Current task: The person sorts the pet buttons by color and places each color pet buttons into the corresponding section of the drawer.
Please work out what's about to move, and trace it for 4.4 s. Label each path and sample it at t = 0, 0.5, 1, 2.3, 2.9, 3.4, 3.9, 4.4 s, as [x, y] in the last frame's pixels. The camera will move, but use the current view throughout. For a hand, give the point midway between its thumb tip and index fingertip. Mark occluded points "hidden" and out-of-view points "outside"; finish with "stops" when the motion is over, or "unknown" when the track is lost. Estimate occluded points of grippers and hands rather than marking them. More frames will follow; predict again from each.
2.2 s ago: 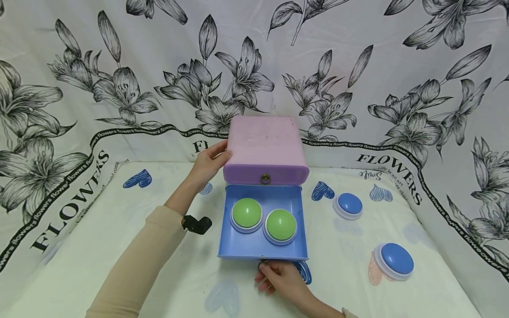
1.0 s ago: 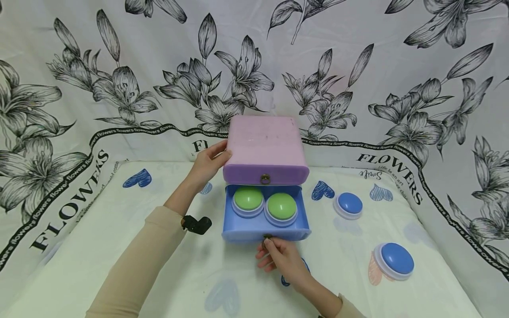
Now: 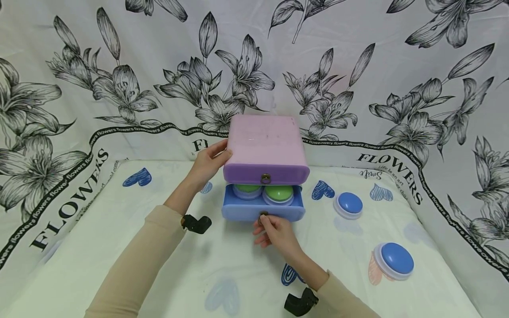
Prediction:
blue plastic drawer: [263, 207] [264, 200] [264, 195] stops
right hand: [251, 222] [252, 211] [252, 204] [252, 199] [252, 199] [252, 198] [257, 207] [260, 212]

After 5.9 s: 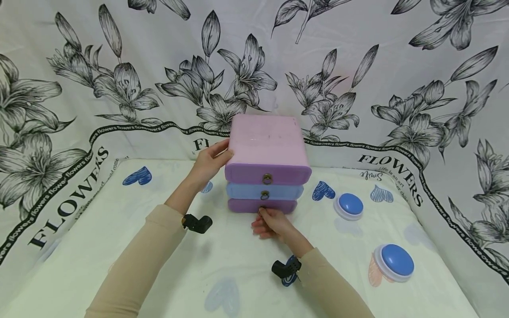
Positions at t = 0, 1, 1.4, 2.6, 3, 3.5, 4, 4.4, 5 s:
purple plastic drawer: [262, 206] [263, 210] [263, 213] [262, 225] [263, 228] [262, 232] stops
right hand: [252, 216] [252, 223] [253, 227] [252, 254] [252, 264] [251, 271] [252, 276] [252, 278] [262, 280]

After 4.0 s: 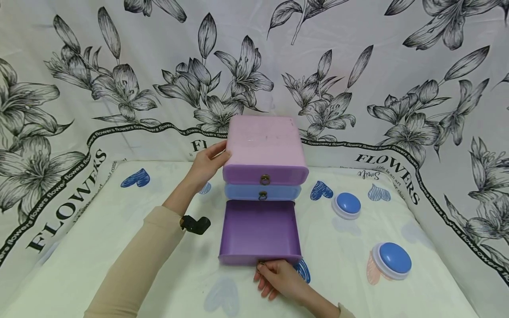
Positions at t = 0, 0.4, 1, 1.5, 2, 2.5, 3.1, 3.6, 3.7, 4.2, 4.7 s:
blue pet button: [392, 260] [392, 260] [392, 260] [392, 260] [392, 260] [392, 260] [392, 258] [392, 259] [392, 259] [383, 246] [353, 231]
right hand: [251, 276] [250, 278] [261, 279] [288, 258] [341, 233] [382, 234] [397, 250] [394, 255] [394, 255] [383, 244] [352, 228]

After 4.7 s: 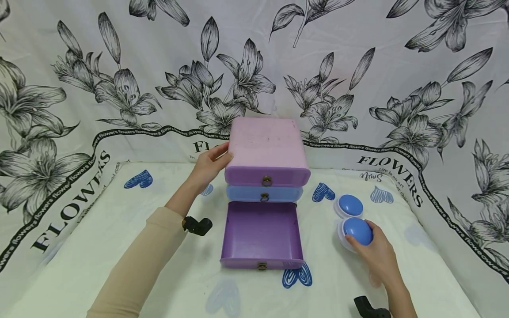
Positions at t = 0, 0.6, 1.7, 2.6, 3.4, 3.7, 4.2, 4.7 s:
blue pet button: [355, 233] [322, 219] [260, 224] [245, 227] stops
right hand: [354, 230] [318, 216] [254, 221] [237, 225] [236, 222] [237, 222] [252, 220] [274, 215]

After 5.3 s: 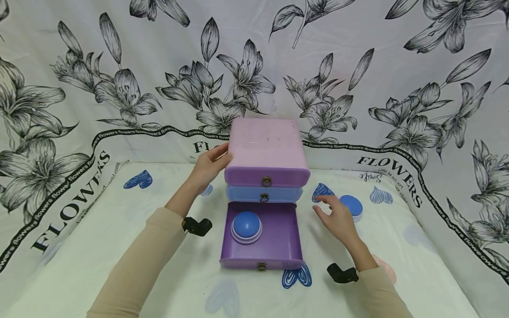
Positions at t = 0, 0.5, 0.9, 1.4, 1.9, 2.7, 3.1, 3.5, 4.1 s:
blue pet button: [352, 207] [352, 207] [347, 206] [348, 206] [348, 206] [336, 208] [326, 211] [311, 218] [288, 227]
right hand: [310, 204] [335, 196] [346, 200] [347, 204] [347, 206] [334, 207] [324, 211] [307, 217] [284, 226]

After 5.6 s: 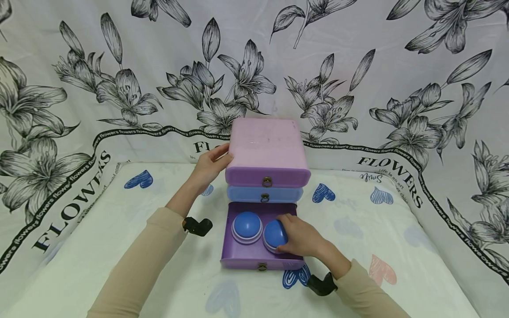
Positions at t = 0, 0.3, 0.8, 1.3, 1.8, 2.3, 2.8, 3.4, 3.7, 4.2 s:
right hand: [270, 236] [270, 237] [269, 235] [266, 232] [266, 253] [265, 284] [265, 283] [259, 283] [252, 278] [250, 276]

